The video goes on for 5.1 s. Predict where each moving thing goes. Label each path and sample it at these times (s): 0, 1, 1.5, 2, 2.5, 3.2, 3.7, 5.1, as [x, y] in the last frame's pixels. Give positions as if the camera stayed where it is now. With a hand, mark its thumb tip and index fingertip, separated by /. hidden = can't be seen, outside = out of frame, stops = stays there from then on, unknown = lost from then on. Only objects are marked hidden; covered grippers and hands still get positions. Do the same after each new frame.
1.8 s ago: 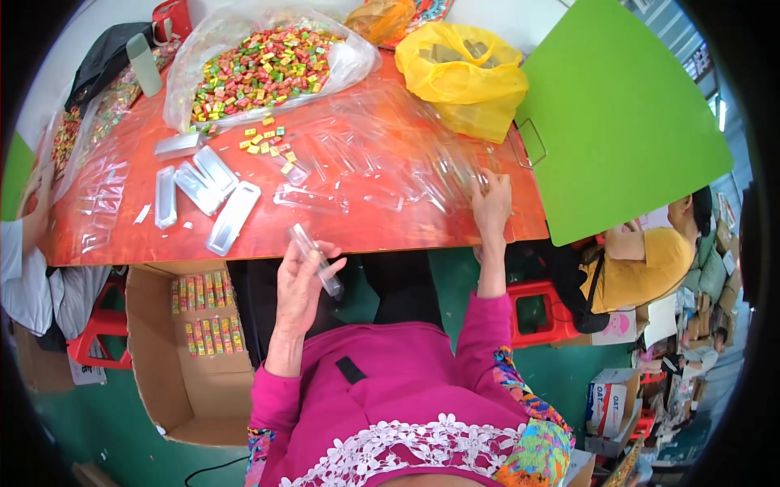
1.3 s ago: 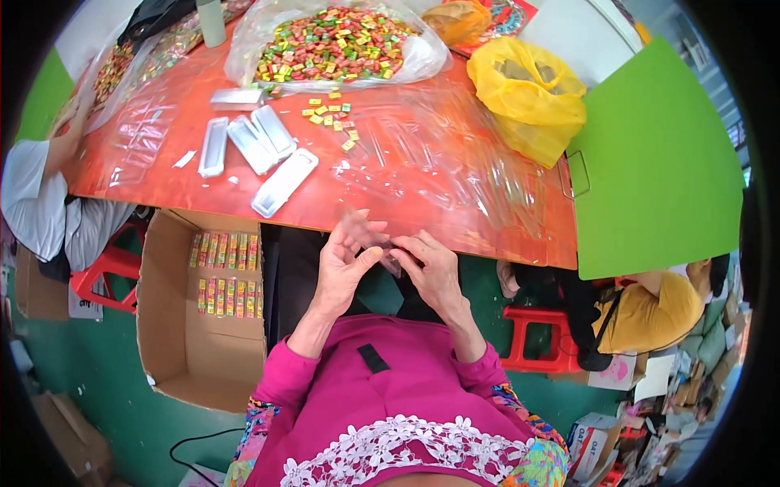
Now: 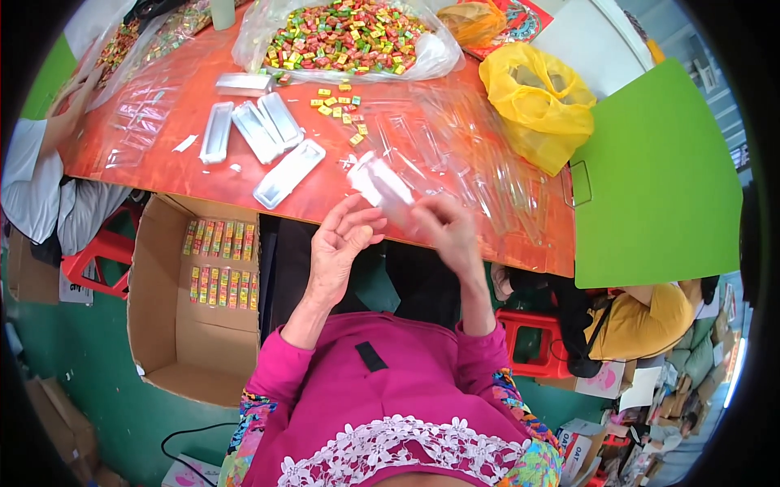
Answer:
stack of clear plastic trays: [289, 173] [289, 173] [289, 173] [289, 173] [289, 173] [278, 175] [247, 231] [231, 247]
left hand: [368, 229]/[358, 196] [386, 248]/[377, 207] [368, 242]/[353, 204] [379, 239]/[362, 198] [372, 252]/[367, 215] [321, 267]/[319, 244] [266, 240]/[256, 218] [248, 251]/[234, 224]
right hand: [418, 212]/[418, 209] [396, 241]/[397, 231] [444, 191]/[447, 189] [400, 224]/[399, 215] [478, 129]/[479, 128] [313, 172]/[286, 157] [274, 248]/[256, 216] [265, 149]/[267, 131]

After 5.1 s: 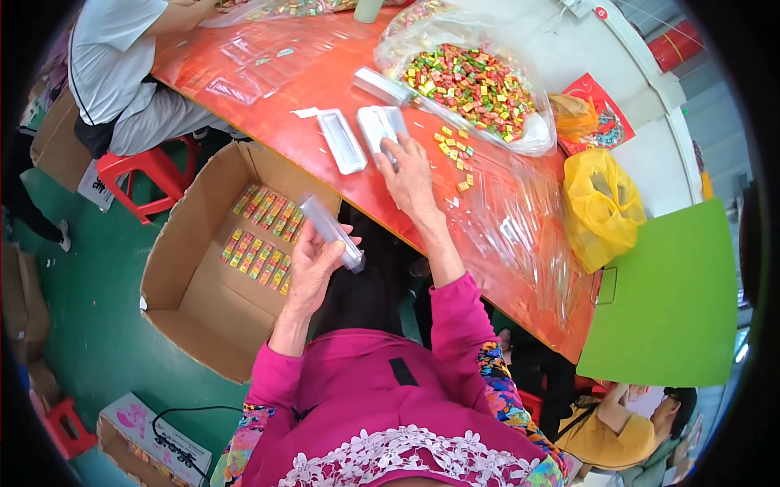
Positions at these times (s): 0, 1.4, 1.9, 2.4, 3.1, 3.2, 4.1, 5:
stack of clear plastic trays: [331, 233] [496, 283] [497, 284] [489, 275] [506, 282] [500, 285] [474, 263] [477, 256]
left hand: [343, 243]/[331, 211] [471, 299]/[469, 264] [471, 304]/[469, 261] [468, 294]/[461, 251] [480, 301]/[477, 259] [477, 305]/[475, 262] [460, 277]/[451, 239] [462, 271]/[454, 237]
right hand: [381, 157]/[387, 140] [509, 285]/[510, 285] [524, 275]/[527, 269] [515, 269]/[519, 264] [507, 293]/[511, 292] [546, 291]/[545, 290] [492, 256]/[493, 255] [505, 252]/[507, 252]

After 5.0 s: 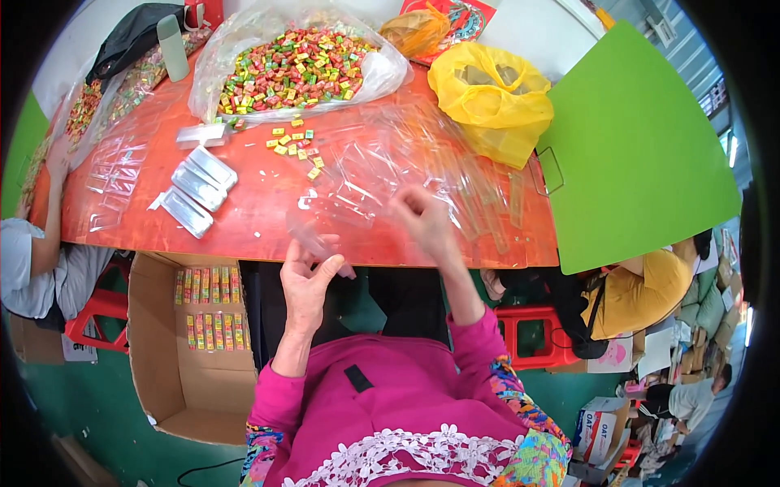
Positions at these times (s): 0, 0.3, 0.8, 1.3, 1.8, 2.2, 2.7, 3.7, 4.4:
stack of clear plastic trays: [321, 248] [336, 252] [344, 257] [361, 258] [327, 269] [315, 261] [315, 259] [338, 271] [319, 250]
left hand: [341, 260]/[321, 230] [357, 268]/[332, 228] [362, 271]/[339, 231] [384, 277]/[361, 235] [346, 282]/[320, 245] [341, 277]/[312, 239] [339, 269]/[311, 232] [356, 283]/[336, 249] [346, 264]/[325, 231]
right hand: [389, 210]/[393, 208] [381, 232]/[382, 219] [458, 201]/[460, 195] [385, 269]/[388, 259] [408, 175]/[412, 176] [350, 263]/[350, 252] [388, 168]/[390, 169] [392, 250]/[398, 249] [355, 259]/[356, 250]

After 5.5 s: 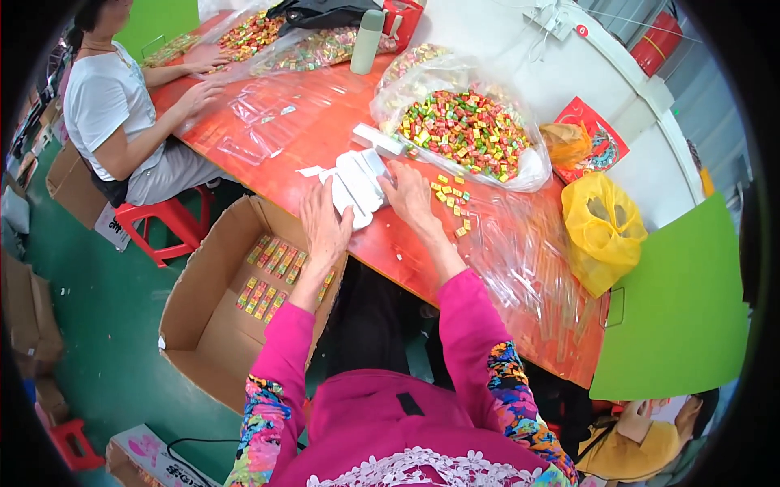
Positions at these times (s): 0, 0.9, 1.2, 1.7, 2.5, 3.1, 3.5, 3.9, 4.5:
stack of clear plastic trays: [344, 200] [345, 199] [298, 235] [319, 257] [324, 261] [309, 269] [305, 276] [315, 272] [353, 279]
stack of clear plastic trays: [358, 183] [360, 179] [344, 208] stops
stack of clear plastic trays: [375, 170] [378, 175] [372, 170] [372, 170] [372, 170] [372, 170] [375, 167] [388, 168] [389, 270]
stack of clear plastic trays: [379, 139] [372, 144] [360, 173] [364, 172] [375, 201] [324, 256] [321, 263] [331, 260] [371, 274]
left hand: [349, 208]/[330, 175] [352, 208]/[327, 185] [305, 229]/[288, 215] [316, 247]/[318, 232] [331, 255]/[318, 234] [331, 267]/[319, 244] [317, 272]/[313, 253] [328, 270]/[324, 247] [383, 289]/[362, 250]
right hand: [384, 177]/[391, 162] [388, 174]/[392, 151] [343, 239]/[346, 208] [369, 199]/[374, 177] [391, 219]/[391, 204] [341, 283]/[342, 251] [374, 183]/[382, 163] [406, 180]/[399, 171] [405, 283]/[407, 252]

